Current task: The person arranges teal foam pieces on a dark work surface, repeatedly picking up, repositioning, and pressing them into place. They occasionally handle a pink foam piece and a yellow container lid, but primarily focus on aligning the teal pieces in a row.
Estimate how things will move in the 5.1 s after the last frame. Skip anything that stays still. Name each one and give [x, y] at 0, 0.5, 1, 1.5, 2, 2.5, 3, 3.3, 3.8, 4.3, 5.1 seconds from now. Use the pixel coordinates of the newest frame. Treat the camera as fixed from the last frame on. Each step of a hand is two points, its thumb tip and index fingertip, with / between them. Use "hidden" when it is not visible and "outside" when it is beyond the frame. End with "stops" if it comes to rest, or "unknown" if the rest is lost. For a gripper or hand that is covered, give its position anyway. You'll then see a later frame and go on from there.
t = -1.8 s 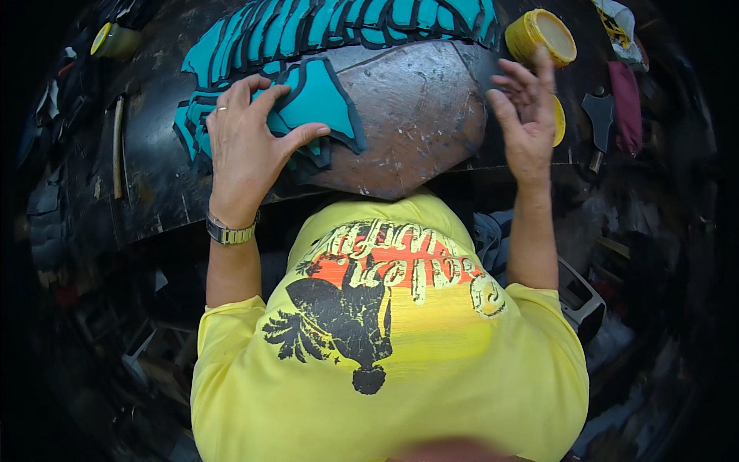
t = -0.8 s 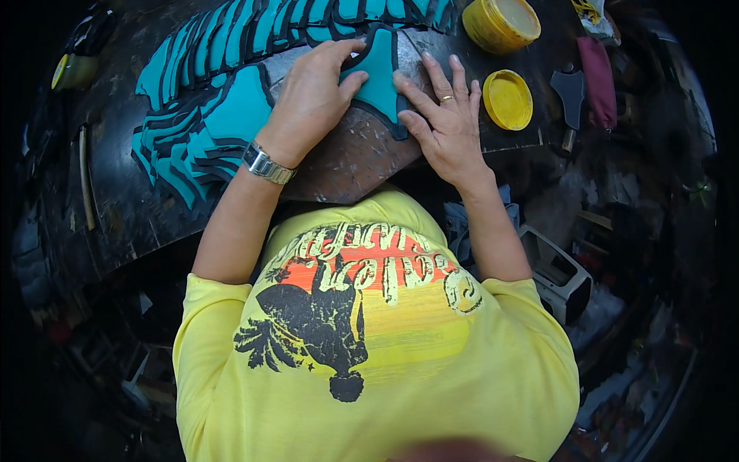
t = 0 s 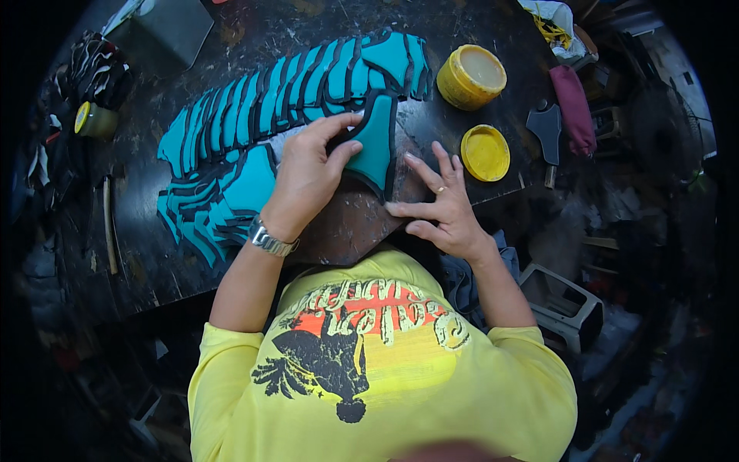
teal foam piece with black border: [369, 144] [372, 55] [374, 72] [374, 72] [374, 72] [374, 72] hidden hidden hidden hidden hidden
teal foam piece with black border: [251, 182] [251, 182] [253, 188] [265, 188] [365, 155] [364, 158] [370, 75] [363, 53] [346, 81] stops
teal foam piece with black border: hidden hidden hidden hidden [254, 182] [254, 182] [255, 182] [255, 182] [256, 182] [261, 184] [367, 155]
left hand: [355, 139]/[352, 112] [363, 47]/[357, 25] [264, 193]/[237, 165] [267, 182]/[250, 155] [357, 152]/[365, 125] [356, 153]/[364, 127] [355, 68]/[362, 45] [354, 44]/[355, 23] [258, 192]/[230, 162] [259, 193]/[236, 167] [357, 145]/[354, 129]
right hand: [405, 227]/[394, 204] [478, 136]/[467, 117] [502, 67]/[509, 53] [437, 164]/[432, 150] [393, 179]/[383, 147] [394, 201]/[385, 169] [420, 213]/[407, 176] [457, 147]/[447, 123] [503, 64]/[513, 57] [431, 168]/[431, 151] [388, 188]/[379, 155]

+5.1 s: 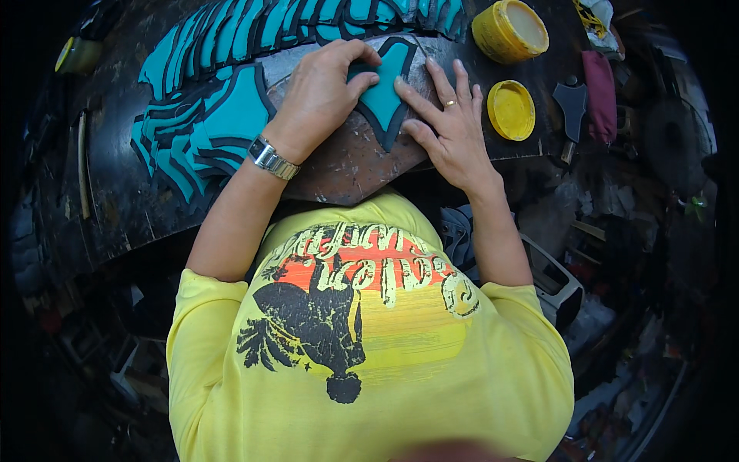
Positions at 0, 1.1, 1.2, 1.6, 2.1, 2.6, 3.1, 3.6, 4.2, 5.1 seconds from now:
teal foam piece with black border: [383, 88] outside outside outside outside outside outside outside hidden hidden
teal foam piece with black border: [237, 110] [237, 110] [237, 110] [237, 110] [240, 112] [367, 88] [378, 90] [377, 90] outside outside
left hand: [373, 76]/[372, 59] outside outside [310, 49]/[299, 13] [251, 128]/[219, 99] [361, 88]/[358, 55] [370, 90]/[372, 66] [364, 92]/[367, 73] outside [246, 132]/[216, 97]
right hand: [401, 127]/[394, 92] [497, 99]/[483, 72] [503, 88]/[492, 65] [540, 32]/[540, 27] [510, 69]/[525, 60] [438, 112]/[407, 86] [391, 171]/[381, 136] [394, 168]/[384, 133] [473, 98]/[460, 78] [520, 59]/[541, 42]

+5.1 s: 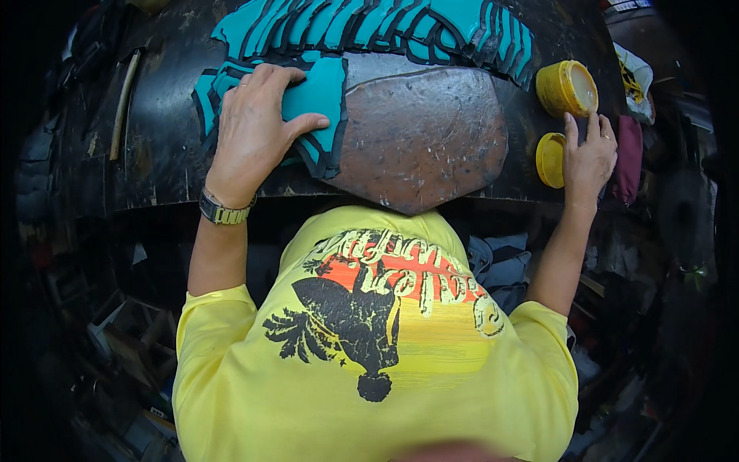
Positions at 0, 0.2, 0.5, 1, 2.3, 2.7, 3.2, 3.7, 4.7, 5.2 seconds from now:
teal foam piece with black border: [316, 99] [316, 102] [394, 81] [449, 107] [444, 12] [450, 17] [450, 17] [450, 17] [450, 17] hidden
teal foam piece with black border: hidden hidden hidden [330, 112] [330, 112] [330, 112] [309, 107] [438, 119] [434, 117] [419, 2]
left hand: [318, 119]/[297, 77] [316, 110]/[300, 73] [386, 88]/[391, 46] [434, 116]/[456, 84] [424, 5]/outside [391, 48]/[393, 12] [309, 117]/[289, 78] [422, 100]/[428, 67] [430, 109]/[439, 86] outside
right hand: [569, 116]/[589, 104] [536, 135]/[547, 125] [502, 155]/[497, 124] [450, 155]/[456, 116] [521, 157]/[521, 131] [593, 103]/[592, 94] [574, 112]/[590, 106] [511, 153]/[491, 122] [442, 174]/[444, 133] [507, 179]/[503, 137]

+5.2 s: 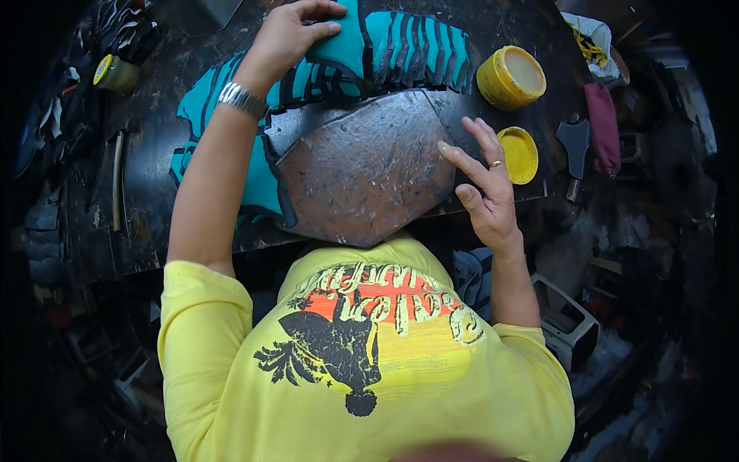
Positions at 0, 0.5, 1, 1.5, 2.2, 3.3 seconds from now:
teal foam piece with black border: [341, 42] [356, 45] stops
teal foam piece with black border: [260, 182] [260, 182] [250, 177] [251, 182] [377, 142] [378, 140]
left hand: [336, 29]/[337, 16] [333, 45]/[328, 23] [267, 185]/[236, 149] [258, 200]/[243, 154] [374, 136]/[379, 114] [370, 139]/[373, 117]
right hand: [452, 191]/[444, 150] [537, 103]/[527, 88] [538, 86]/[547, 80] [462, 157]/[465, 132] [407, 181]/[397, 153] [400, 214]/[391, 179]

